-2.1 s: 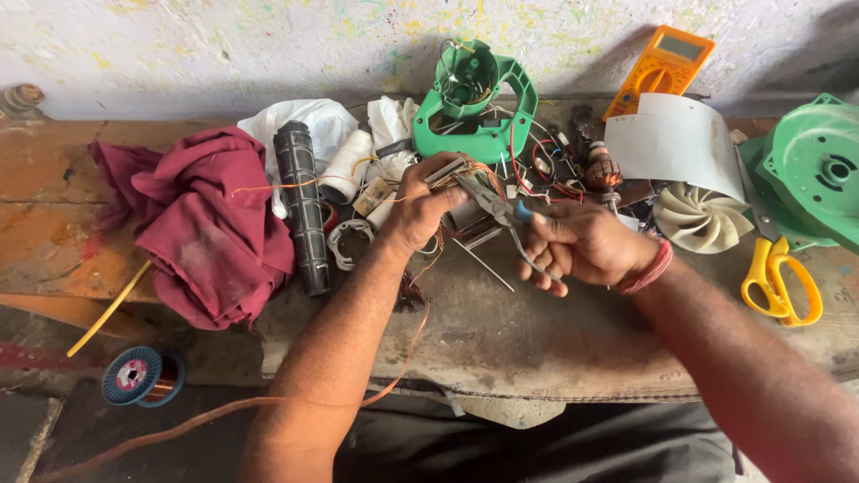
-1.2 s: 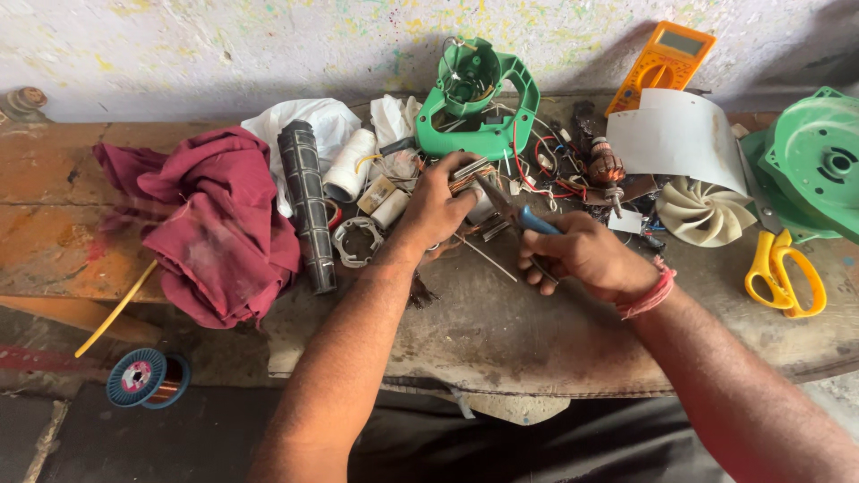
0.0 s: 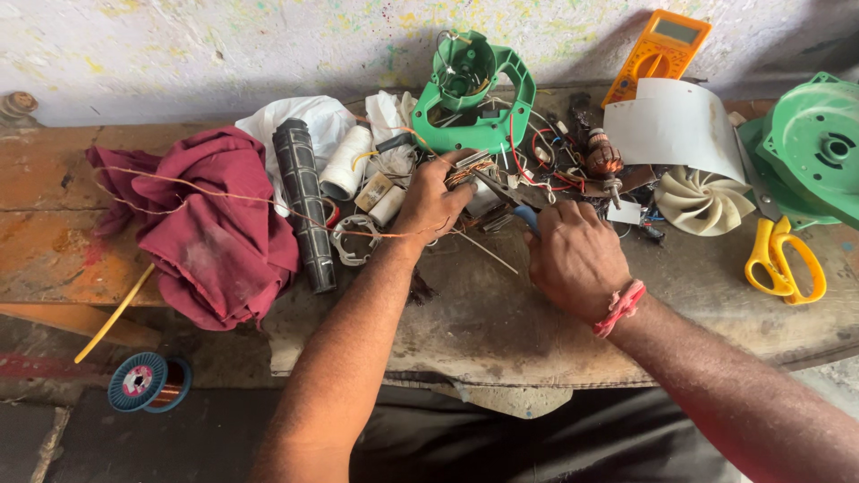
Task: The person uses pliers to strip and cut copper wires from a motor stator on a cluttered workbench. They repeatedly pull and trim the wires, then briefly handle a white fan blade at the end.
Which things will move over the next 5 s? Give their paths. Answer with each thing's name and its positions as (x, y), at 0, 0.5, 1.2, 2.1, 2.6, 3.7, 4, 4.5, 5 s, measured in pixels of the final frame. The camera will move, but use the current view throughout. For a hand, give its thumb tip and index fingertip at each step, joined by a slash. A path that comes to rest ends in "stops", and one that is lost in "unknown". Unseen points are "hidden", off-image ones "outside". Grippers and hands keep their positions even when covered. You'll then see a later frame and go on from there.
blue-handled pliers: (518, 207) (518, 206) (516, 208) (522, 209) (522, 198) (533, 200) (534, 195) (534, 197) (525, 196)
long copper wire strand: (221, 195) (226, 191) (226, 189) (236, 194) (231, 198) (242, 163) (232, 200) (226, 119) (231, 102)
left hand: (473, 186)/(477, 154) (474, 187)/(476, 155) (475, 188)/(479, 155) (475, 189)/(478, 153) (476, 190)/(479, 154) (476, 186)/(474, 153) (475, 185)/(470, 154) (454, 169)/(454, 150) (453, 169)/(456, 164)

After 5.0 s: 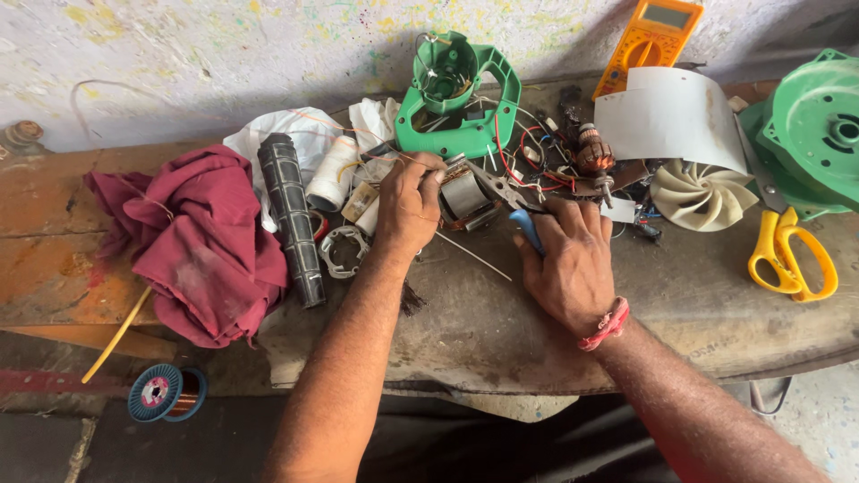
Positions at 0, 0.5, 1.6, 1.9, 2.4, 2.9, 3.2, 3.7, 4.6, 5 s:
long copper wire strand: (201, 123) (287, 133) (209, 75) (237, 67) (243, 52) (235, 52) (228, 50) (209, 67) (190, 78) (190, 78)
left hand: (437, 172)/(440, 167) (429, 169)/(434, 165) (443, 222)/(439, 215) (441, 220)/(437, 213) (418, 198)/(420, 193) (419, 200)/(421, 193) (419, 196)/(422, 188) (449, 225)/(427, 193) (397, 274)/(393, 252) (396, 155)/(374, 124)
right hand: (518, 237)/(530, 217) (522, 237)/(531, 218) (517, 244)/(529, 228) (518, 242)/(532, 227) (517, 244)/(531, 227) (514, 242)/(527, 224) (516, 246)/(527, 225) (516, 246)/(528, 230) stops

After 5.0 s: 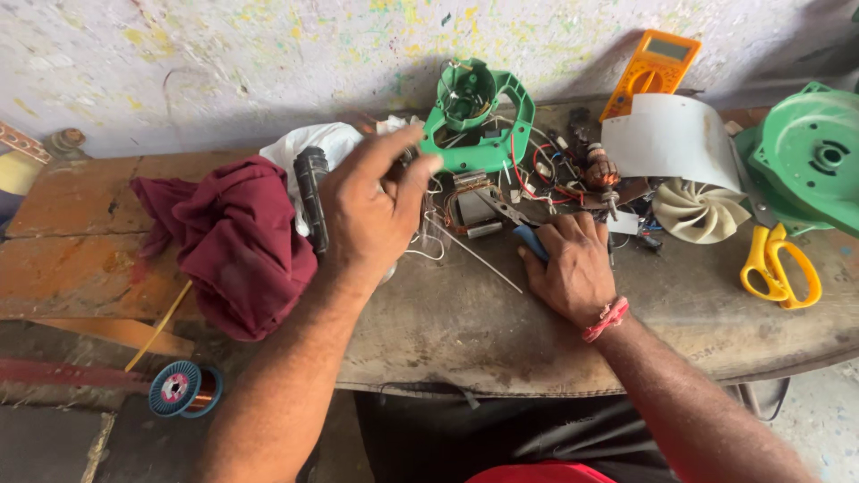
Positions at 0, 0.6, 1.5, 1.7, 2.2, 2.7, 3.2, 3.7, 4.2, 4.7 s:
motor stator with copper windings: (475, 207) (475, 207) (475, 207) (475, 207) (475, 207) (475, 207) (480, 215) (464, 185) (474, 149) (457, 136)
blue-handled pliers: (515, 217) (523, 214) (515, 220) (514, 218) (522, 213) (553, 197) (552, 200) (550, 200) (551, 199) (501, 143)
long copper wire strand: (262, 97) (262, 97) (260, 101) (250, 100) (276, 88) (305, 74) (325, 172) (343, 258) (385, 252) (401, 242)
left hand: (431, 162)/(415, 135) (367, 185)/(346, 141) (449, 225)/(455, 220) (449, 220)/(445, 211) (458, 206)/(446, 216) (457, 201)/(437, 169) (481, 211)/(462, 170) (451, 169)/(446, 165) (467, 144)/(455, 131) (452, 139)/(437, 124)
right hand: (525, 252)/(537, 237) (524, 245)/(539, 233) (519, 253)/(531, 235) (519, 251)/(531, 234) (526, 245)/(540, 234) (545, 229)/(563, 221) (544, 229)/(561, 218) (542, 230)/(557, 222) (545, 240)/(548, 241) (525, 168)/(506, 172)

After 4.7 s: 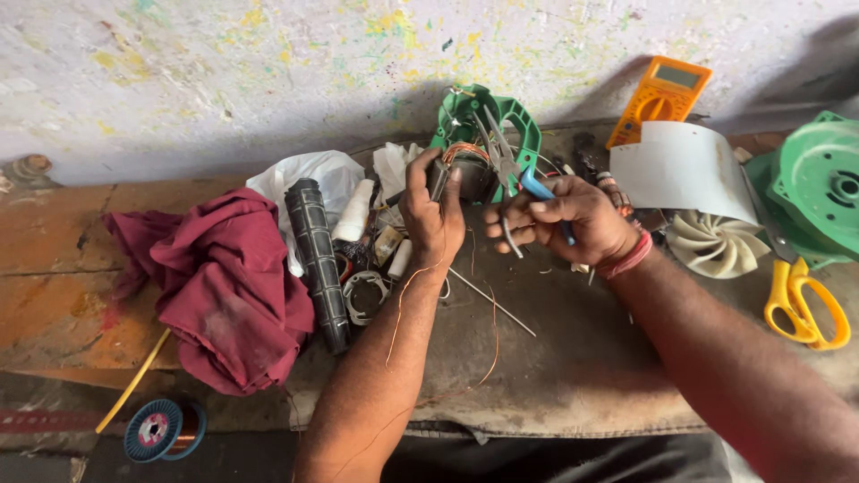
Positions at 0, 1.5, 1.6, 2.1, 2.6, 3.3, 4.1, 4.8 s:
motor stator with copper windings: (463, 174) (467, 200) (465, 198) (469, 202) (464, 199) (466, 209) (454, 223) (456, 223)
blue-handled pliers: (510, 176) (530, 209) (522, 210) (513, 212) (513, 213) (531, 170) (522, 204) (524, 206)
long copper wire strand: (401, 302) (368, 273) (365, 275) (341, 250) (339, 240) (336, 227) (315, 389) (313, 390)
left hand: (454, 168)/(437, 151) (471, 193)/(472, 163) (468, 189)/(465, 160) (461, 181)/(450, 157) (462, 181)/(450, 158) (466, 195)/(459, 170) (464, 213)/(462, 185) (464, 213)/(461, 184)
right hand: (537, 204)/(515, 207) (556, 224)/(543, 232) (538, 234)/(537, 244) (515, 242)/(524, 246) (516, 239)/(519, 250) (551, 202)/(548, 179) (556, 223)/(544, 209) (562, 235)/(552, 215)

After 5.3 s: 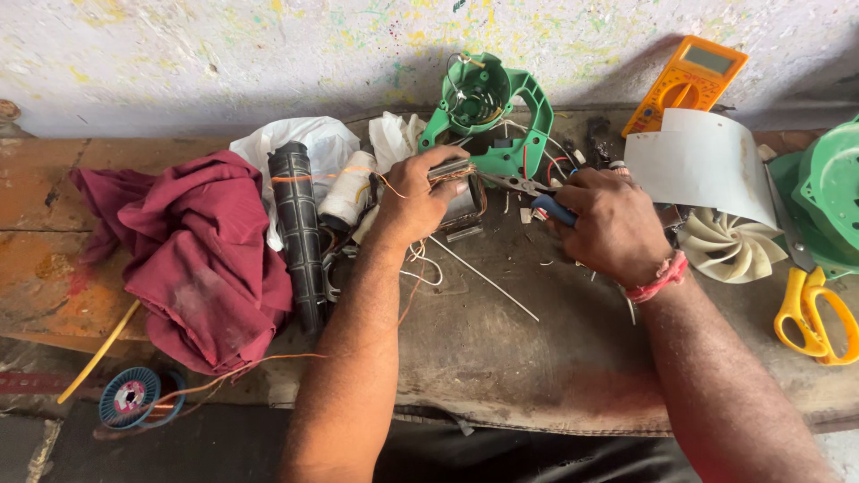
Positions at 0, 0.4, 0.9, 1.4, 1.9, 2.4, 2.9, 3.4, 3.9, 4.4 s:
motor stator with copper windings: (459, 199) (459, 198) (463, 199) (468, 201) (468, 202) (470, 204) stops
blue-handled pliers: (533, 190) (533, 193) (535, 189) (537, 168) (523, 215) (517, 219) (511, 224) (533, 211) (517, 216) (513, 215)
long copper wire strand: (282, 357) (298, 378) (302, 366) (246, 323) (264, 330) (293, 336) (300, 348) (305, 345) (313, 367) (304, 359)
left hand: (466, 183)/(465, 153) (467, 188)/(467, 155) (455, 183)/(460, 148) (463, 189)/(465, 153) (465, 189)/(473, 152) (467, 187)/(479, 154) (462, 190)/(480, 154) (471, 190)/(480, 155) (468, 192)/(490, 157) (467, 190)/(488, 157)
right hand: (548, 219)/(562, 208) (548, 230)/(556, 212) (547, 214)/(559, 204) (555, 199)/(559, 179) (542, 259)/(547, 235) (528, 257)/(540, 241) (540, 272)/(536, 245) (555, 263)/(556, 226) (531, 258)/(535, 232) (529, 257)/(539, 237)

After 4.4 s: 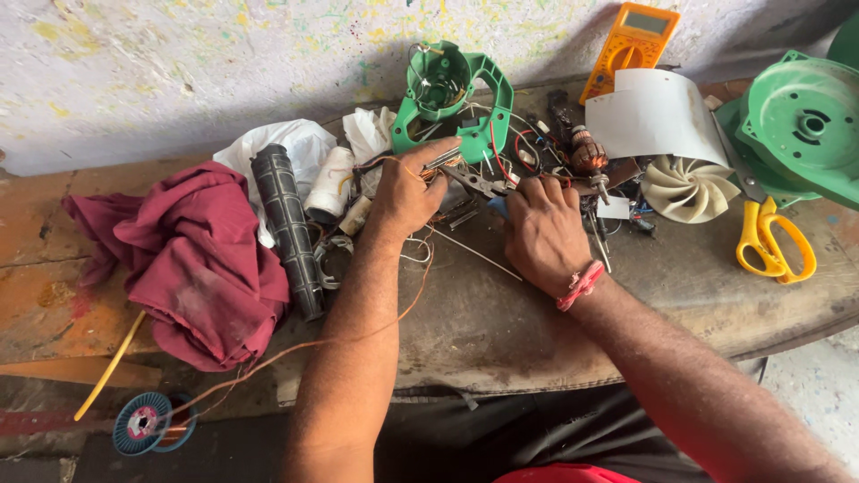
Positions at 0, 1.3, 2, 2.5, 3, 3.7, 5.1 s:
motor stator with copper windings: (451, 188) (462, 186) (465, 188) stops
blue-handled pliers: (486, 189) (488, 217) (495, 193) (495, 204) (511, 187) (494, 190) (502, 198)
long copper wire strand: (309, 345) (312, 362) (283, 320) (308, 350) (305, 325) (281, 307) (279, 315)
left hand: (442, 172)/(457, 139) (453, 179)/(470, 145) (461, 185)/(467, 143) (461, 187)/(468, 144) (461, 184)/(465, 142) stops
right hand: (506, 225)/(512, 206) (518, 226)/(497, 253) (523, 223)/(526, 205) (509, 250)/(533, 249) (544, 227)/(547, 207) (521, 226)/(535, 210) (516, 203)/(532, 234)

